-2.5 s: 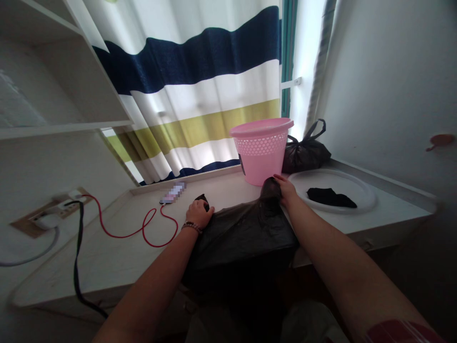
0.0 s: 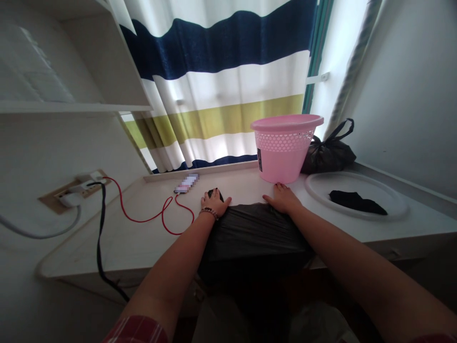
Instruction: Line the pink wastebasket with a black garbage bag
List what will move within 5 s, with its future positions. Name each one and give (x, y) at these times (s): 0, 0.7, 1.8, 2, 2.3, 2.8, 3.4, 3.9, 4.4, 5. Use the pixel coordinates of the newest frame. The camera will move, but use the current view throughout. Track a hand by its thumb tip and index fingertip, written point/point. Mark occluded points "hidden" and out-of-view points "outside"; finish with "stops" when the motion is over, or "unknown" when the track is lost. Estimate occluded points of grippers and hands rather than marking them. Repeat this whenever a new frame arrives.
left hand: (230, 198)/(219, 190) (231, 197)/(217, 187) (235, 218)/(224, 202) (238, 219)/(224, 202) (238, 220)/(224, 203) (238, 220)/(224, 203) (236, 214)/(224, 200) (243, 235)/(236, 217) (243, 230)/(235, 212) (236, 243)/(234, 219)
right hand: (264, 196)/(274, 185) (267, 194)/(275, 184) (267, 193)/(272, 189) (262, 192)/(264, 183) (234, 238)/(243, 214) (275, 224)/(283, 205) (272, 217)/(280, 199) (269, 213)/(277, 196) (245, 234)/(254, 213) (278, 222)/(283, 208)

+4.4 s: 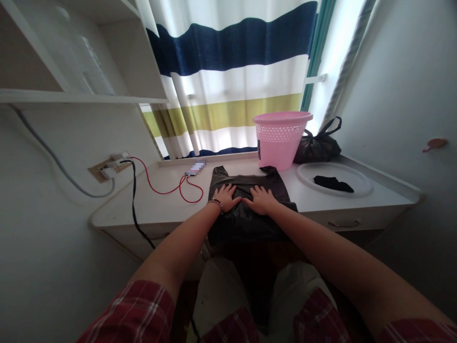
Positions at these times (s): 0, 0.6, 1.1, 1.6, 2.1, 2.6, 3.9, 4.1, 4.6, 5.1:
left hand: (242, 198)/(237, 187) (237, 205)/(236, 191) (286, 232)/(289, 207) (247, 203)/(244, 193) (240, 189)/(232, 185) (243, 194)/(235, 184) (242, 192)/(234, 184) (242, 195)/(234, 185) (228, 197)/(225, 194) (228, 170)/(218, 172)
right hand: (243, 199)/(251, 187) (269, 193)/(275, 186) (269, 186)/(272, 180) unknown

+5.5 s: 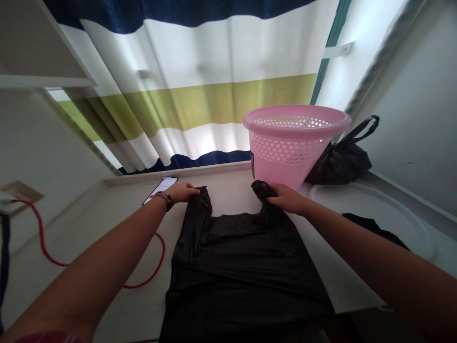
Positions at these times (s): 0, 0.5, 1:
flat black garbage bag: (243, 272) (177, 121) (174, 188)
left hand: (201, 193)/(196, 195) (48, 40)/(101, 61) outside/(8, 276)
right hand: (268, 201)/(263, 199) (310, 84)/(295, 101) unknown

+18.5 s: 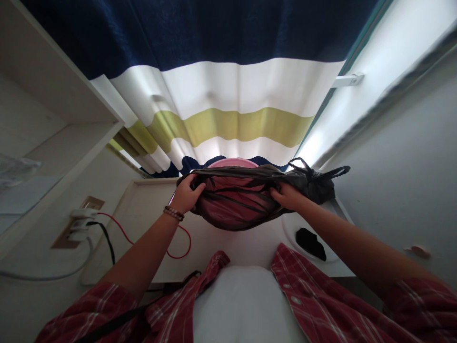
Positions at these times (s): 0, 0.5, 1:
flat black garbage bag: (234, 198) (237, 202) (241, 213)
left hand: (206, 184)/(204, 174) (206, 180)/(205, 167) (213, 185)/(212, 177)
right hand: (270, 190)/(265, 181) (265, 170)/(263, 175) unknown

